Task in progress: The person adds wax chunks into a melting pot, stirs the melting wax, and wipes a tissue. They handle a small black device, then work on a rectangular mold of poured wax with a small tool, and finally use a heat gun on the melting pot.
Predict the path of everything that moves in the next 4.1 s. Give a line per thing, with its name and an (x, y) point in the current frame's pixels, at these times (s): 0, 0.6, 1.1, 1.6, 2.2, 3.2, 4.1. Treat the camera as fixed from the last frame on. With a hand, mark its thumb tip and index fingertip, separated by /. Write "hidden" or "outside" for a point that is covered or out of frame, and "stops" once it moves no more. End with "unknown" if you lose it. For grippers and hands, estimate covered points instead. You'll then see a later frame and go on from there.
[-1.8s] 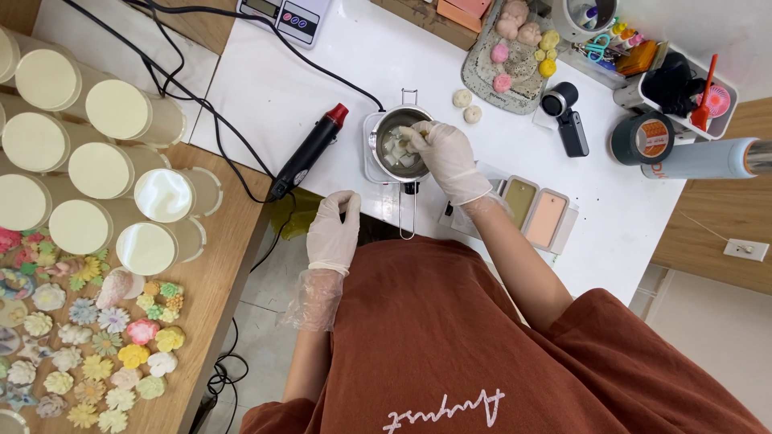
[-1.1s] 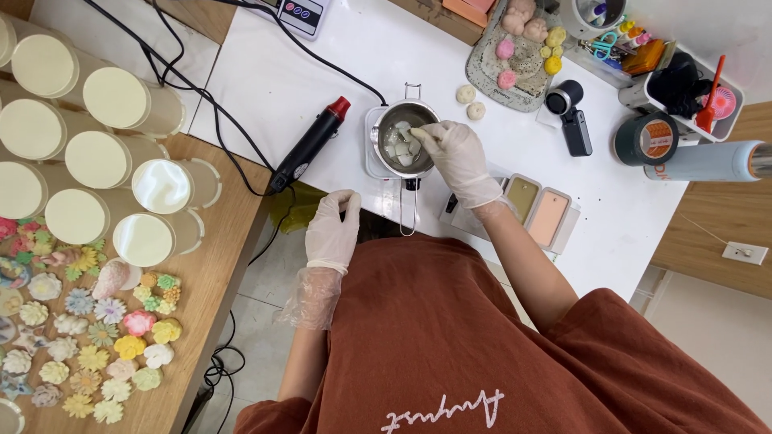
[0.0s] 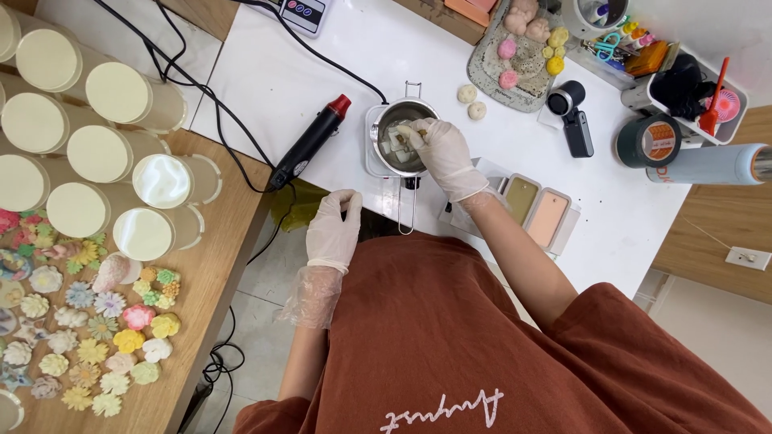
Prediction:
gold stirring spoon: (402, 136) (405, 129) (408, 144) (407, 141) (413, 130) (418, 129) (454, 128)
left hand: (358, 197)/(353, 196) (358, 198)/(353, 197) (358, 198)/(353, 197) (358, 200)/(353, 199) (357, 200)/(353, 198) (355, 197)/(351, 195) (153, 278)/(209, 272)
right hand: (400, 131)/(406, 135) (409, 130)/(415, 131) (407, 137)/(408, 141) (405, 136)/(408, 139) (417, 120)/(420, 130) (423, 117)/(429, 130) (488, 121)/(491, 116)

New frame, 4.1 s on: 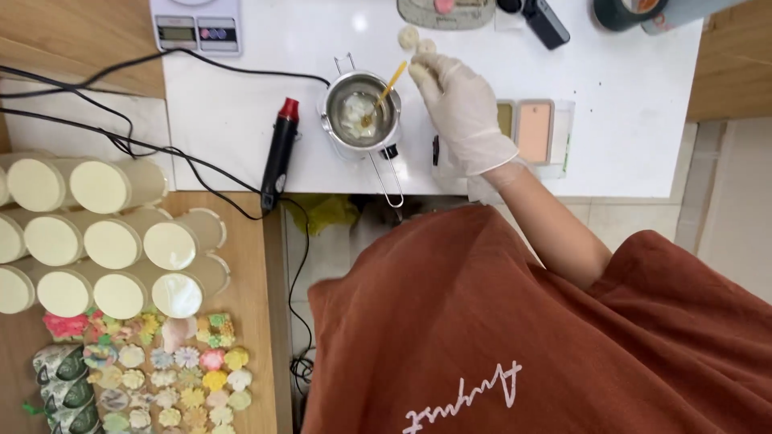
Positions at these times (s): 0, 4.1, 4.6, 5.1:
gold stirring spoon: (384, 94) (312, 97) (268, 100) (268, 100)
right hand: (414, 72)/(417, 64) (357, 78)/(365, 72) (227, 114)/(220, 112) (235, 120)/(231, 114)

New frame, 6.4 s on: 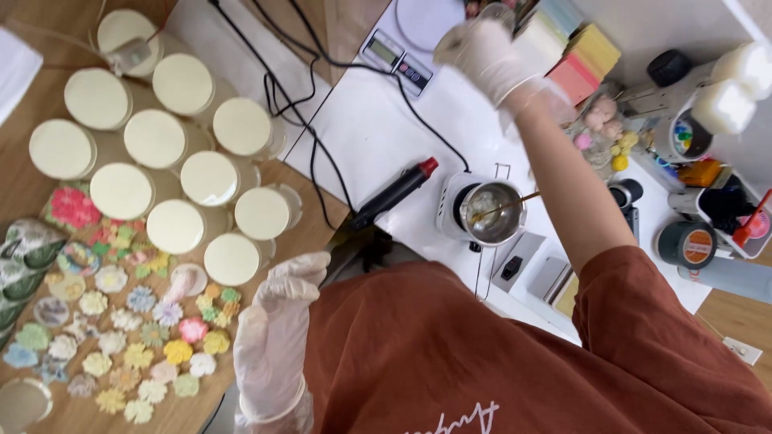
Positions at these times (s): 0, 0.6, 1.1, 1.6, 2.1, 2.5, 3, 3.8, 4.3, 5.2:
left hand: (249, 313)/(309, 297) (225, 274)/(279, 266) (252, 253)/(295, 252) (263, 244)/(303, 245) (271, 241)/(309, 243) (275, 244)/(310, 246) (281, 254)/(316, 254) (291, 255)/(319, 254) (300, 256)/(323, 256) (298, 280)/(315, 265)
right hand: (443, 51)/(446, 51) (499, 11)/(502, 15) (465, 85)/(465, 82) (461, 84)/(464, 79) (459, 83)/(461, 81) (475, 50)/(476, 48) (503, 8)/(503, 10) (447, 69)/(449, 66) (446, 66)/(448, 61) (502, 3)/outside

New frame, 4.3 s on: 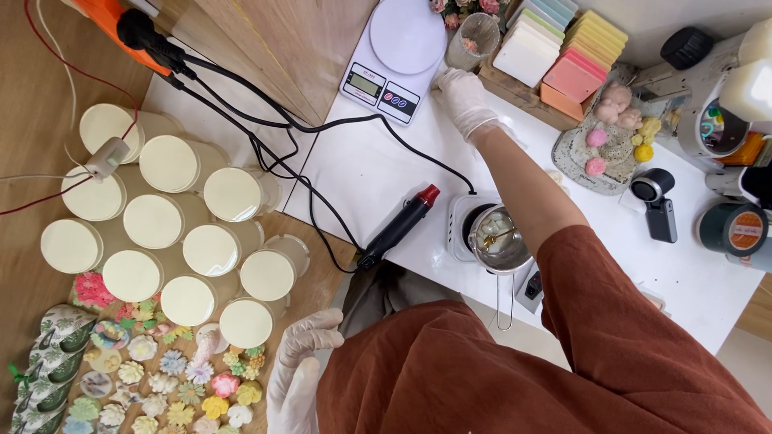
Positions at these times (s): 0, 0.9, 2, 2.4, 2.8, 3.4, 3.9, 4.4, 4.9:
left hand: (311, 357)/(334, 343) (314, 371)/(328, 353) (328, 359)/(338, 340) (342, 350)/(354, 333) (341, 368)/(350, 353) (341, 388)/(349, 375) (347, 391)/(354, 381) (340, 391)/(348, 381) (346, 380)/(353, 370)
right hand: (435, 92)/(436, 86) (482, 31)/(485, 24) (505, 47)/(509, 38) (407, 184)/(402, 175) (373, 181)/(370, 167) stops

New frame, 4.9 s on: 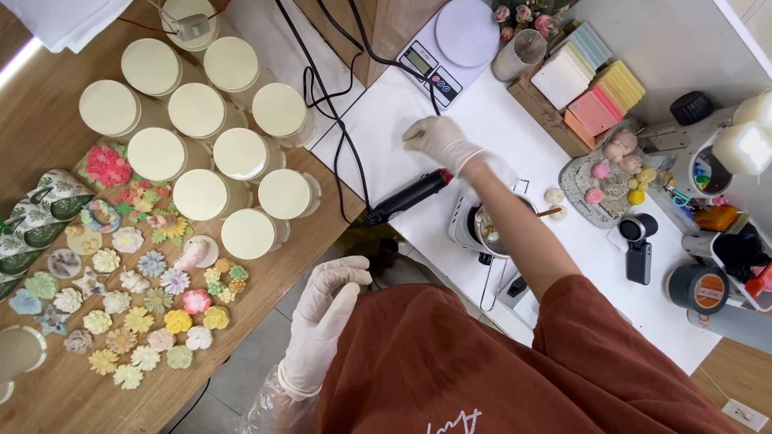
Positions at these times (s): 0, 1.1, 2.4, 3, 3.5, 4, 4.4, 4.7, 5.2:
black handheld fan: (638, 247) (638, 247) (638, 247) (638, 247) (645, 241) (655, 243) stops
white tissue: (615, 239) (615, 239) (615, 239) (615, 239) (615, 239) (615, 239) (625, 236) (614, 249) (524, 222)
left hand: (353, 291)/(364, 281) (366, 285)/(375, 276) (479, 247)/(487, 254) (595, 340)/(599, 343) (629, 359)/(633, 363) (624, 360)/(628, 364) (618, 363)/(622, 365) (595, 369)/(598, 364) (521, 328)/(522, 325)
right hand: (405, 146)/(405, 140) (435, 137)/(428, 138) (756, 328)/(740, 315) (717, 269)/(687, 258) (697, 240)/(667, 243) (693, 243)/(679, 245) (625, 257)/(642, 235) (629, 258)/(626, 251) (551, 226)/(546, 211)

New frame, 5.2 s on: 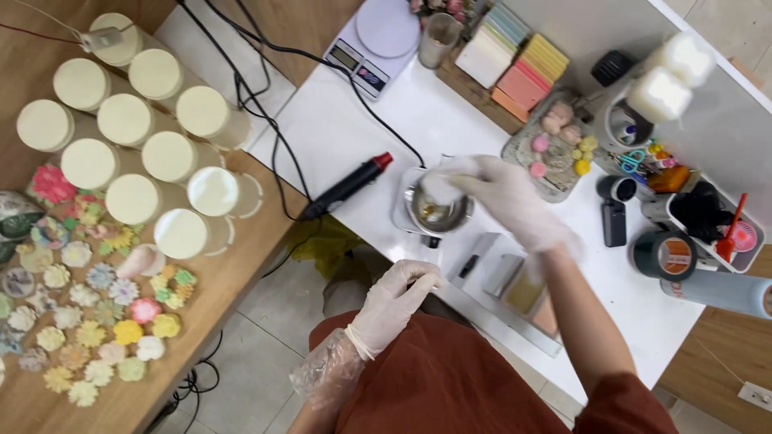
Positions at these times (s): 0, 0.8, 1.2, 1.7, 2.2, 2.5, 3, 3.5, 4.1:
black handheld fan: (614, 209) (614, 209) (614, 209) (614, 209) (614, 209) (614, 209) (593, 201) (703, 265) (698, 303)
white tissue: (442, 183) (319, 161) (319, 154) (527, 198) (604, 299) (615, 311) (613, 344) (744, 300) outside
left hand: (430, 281)/(435, 280) (272, 228)/(279, 225) (269, 223)/(280, 221) (336, 220)/(349, 223) (572, 268)/(561, 260) (612, 240)/(583, 235) (596, 230)/(566, 216) (676, 309)/(663, 286) (678, 359)/(657, 307)
right hand: (453, 179)/(455, 168) (323, 164)/(319, 162) (320, 156)/(321, 156) (519, 199)/(518, 200) (610, 299)/(598, 289) (625, 315)/(608, 303) (621, 350)/(610, 340) (733, 310)/(743, 301) (758, 319)/(770, 299)

